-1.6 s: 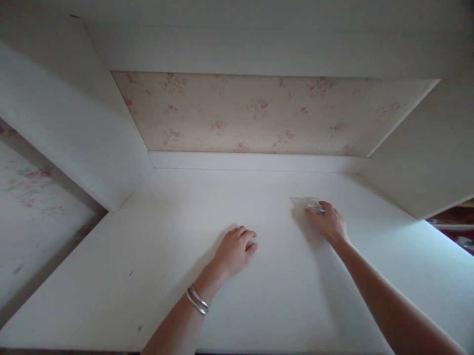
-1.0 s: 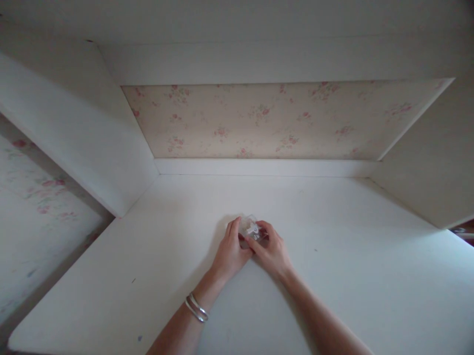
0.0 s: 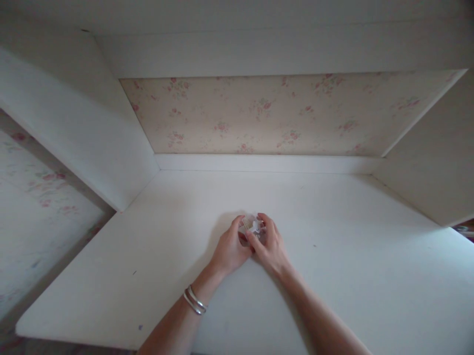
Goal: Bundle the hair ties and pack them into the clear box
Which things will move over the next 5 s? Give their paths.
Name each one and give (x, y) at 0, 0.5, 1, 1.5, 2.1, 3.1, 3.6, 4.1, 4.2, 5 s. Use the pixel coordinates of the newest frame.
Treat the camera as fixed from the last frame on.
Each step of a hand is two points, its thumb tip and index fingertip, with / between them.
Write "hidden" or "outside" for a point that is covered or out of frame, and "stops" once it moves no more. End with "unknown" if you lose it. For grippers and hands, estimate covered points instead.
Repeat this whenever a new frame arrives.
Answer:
clear plastic box: (252, 228) (257, 235) (257, 235) (254, 235) (222, 206) (198, 190) (250, 222) (261, 229) (261, 229) (255, 226)
clear plastic lid: (253, 225) (261, 230) (262, 229) (273, 224) (265, 219) (267, 219) (276, 220) (265, 223) (265, 224) (256, 223)
bunch of small colorful hair ties: hidden hidden hidden (253, 234) (221, 204) (196, 192) stops
left hand: (255, 245)/(246, 218) (261, 255)/(252, 224) (258, 255)/(252, 225) (258, 251)/(250, 223) (229, 215)/(217, 194) (203, 199)/(191, 179) (264, 235)/(244, 209) (269, 247)/(256, 218) (269, 247)/(256, 218) (268, 242)/(249, 211)
right hand: (250, 233)/(257, 216) (255, 229)/(263, 219) (254, 231)/(263, 218) (269, 223)/(273, 217) (272, 218)/(269, 216) (273, 217)/(269, 217) (276, 219)/(275, 214) (259, 227)/(265, 214) (259, 226)/(265, 214) (265, 223)/(263, 213)

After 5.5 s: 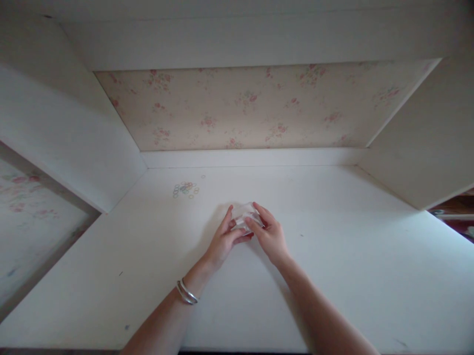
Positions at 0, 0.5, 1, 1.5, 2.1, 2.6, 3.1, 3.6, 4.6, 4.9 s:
clear plastic box: (244, 217) (245, 218) (244, 219) (244, 222) (245, 225) (241, 221) (239, 218) (268, 204) (311, 202) (316, 202)
clear plastic lid: (244, 215) (245, 216) (244, 217) (244, 220) (245, 223) (241, 219) (239, 216) (268, 202) (311, 200) (316, 200)
left hand: (245, 228)/(232, 206) (245, 224)/(237, 205) (245, 224)/(235, 204) (245, 223)/(240, 209) (241, 218)/(240, 210) (236, 215)/(233, 205) (233, 214)/(230, 205) (238, 217)/(235, 210) (244, 225)/(243, 221) (244, 225)/(243, 221)
right hand: (249, 218)/(251, 204) (253, 217)/(251, 204) (253, 218)/(253, 204) (256, 213)/(252, 206) (256, 213)/(252, 209) (254, 213)/(249, 208) (252, 215)/(244, 215) (277, 204)/(276, 203) (314, 203)/(321, 199) (312, 206)/(318, 200)

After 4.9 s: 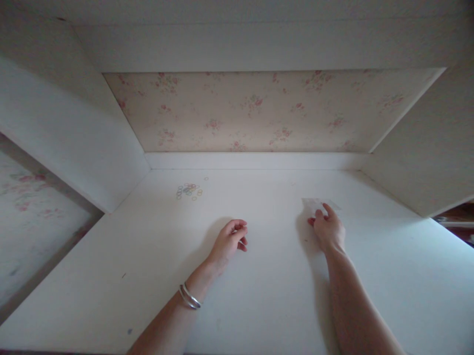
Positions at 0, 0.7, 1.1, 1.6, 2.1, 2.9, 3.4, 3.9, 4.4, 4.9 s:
bunch of small colorful hair ties: (189, 191) (189, 191) (189, 191) (189, 191) (189, 191) (189, 191) (193, 194) (197, 196) (214, 200) (231, 217)
left hand: (249, 229)/(248, 225) (250, 231)/(250, 226) (250, 233)/(251, 230) (251, 234)/(253, 234) (223, 220)/(225, 219) (197, 178)/(199, 178) (206, 180)/(208, 179) (191, 179)/(196, 178) (215, 183)/(222, 186) (228, 188)/(238, 193)
right hand: (317, 211)/(322, 205) (294, 212)/(290, 211) (262, 227)/(258, 229) (262, 227)/(258, 229) (262, 221)/(262, 232) stops

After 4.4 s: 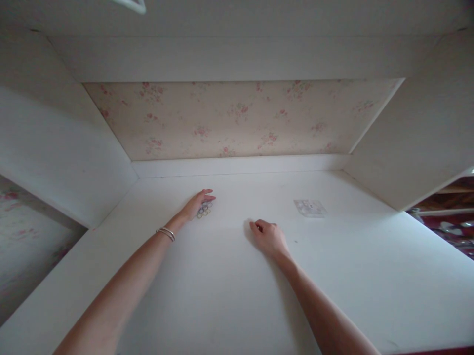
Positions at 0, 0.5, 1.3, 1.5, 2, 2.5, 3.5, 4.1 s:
bunch of small colorful hair ties: (204, 208) (222, 224) (223, 225) (223, 225) (223, 224) (227, 230) (233, 226) (233, 224)
left hand: (205, 191)/(213, 192) (218, 196)/(228, 200) (211, 195)/(221, 197) (201, 187)/(209, 189) (223, 204)/(229, 203) (211, 246)/(215, 223) (230, 248)/(232, 244) (229, 240)/(233, 238)
right hand: (252, 223)/(255, 233) (252, 223)/(254, 233) (252, 223)/(254, 233) (252, 223)/(254, 233) (252, 222)/(254, 232) (251, 225)/(250, 224) (240, 241)/(237, 236) (238, 242)/(234, 235)

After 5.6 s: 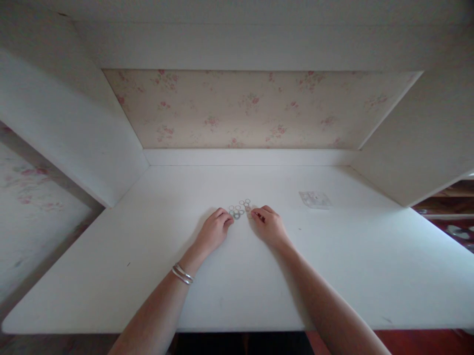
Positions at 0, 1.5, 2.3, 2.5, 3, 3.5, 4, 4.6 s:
small yellow hair tie: hidden (230, 222) (230, 222) (230, 222) (230, 222) (231, 224) (231, 239) hidden
left hand: (232, 220)/(234, 223) (220, 225)/(223, 227) (221, 227)/(225, 227) (221, 227)/(225, 228) (225, 225)/(227, 225) (229, 227)/(230, 229) (230, 241)/(231, 245) (228, 242)/(229, 246)
right hand: (254, 213)/(250, 214) (237, 237)/(231, 238) (234, 244)/(229, 248) (233, 243)/(228, 247) (260, 214)/(256, 215) (256, 217)/(253, 216) (254, 220)/(251, 218) (253, 220)/(252, 225)

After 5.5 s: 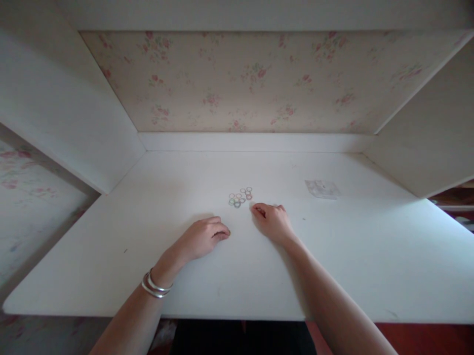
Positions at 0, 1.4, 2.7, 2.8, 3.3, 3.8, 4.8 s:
small yellow hair tie: (251, 205) (235, 221) (227, 231) stops
left hand: (227, 234)/(230, 238) (222, 221)/(223, 224) (218, 220)/(220, 223) (218, 220)/(220, 222) (220, 220)/(221, 221) (224, 226)/(222, 224) (223, 223)/(223, 226)
right hand: (256, 209)/(253, 212) (239, 223)/(235, 226) (234, 228)/(230, 231) (239, 221)/(236, 224) (242, 210)/(239, 206) (236, 235)/(237, 237) (236, 230)/(238, 235)

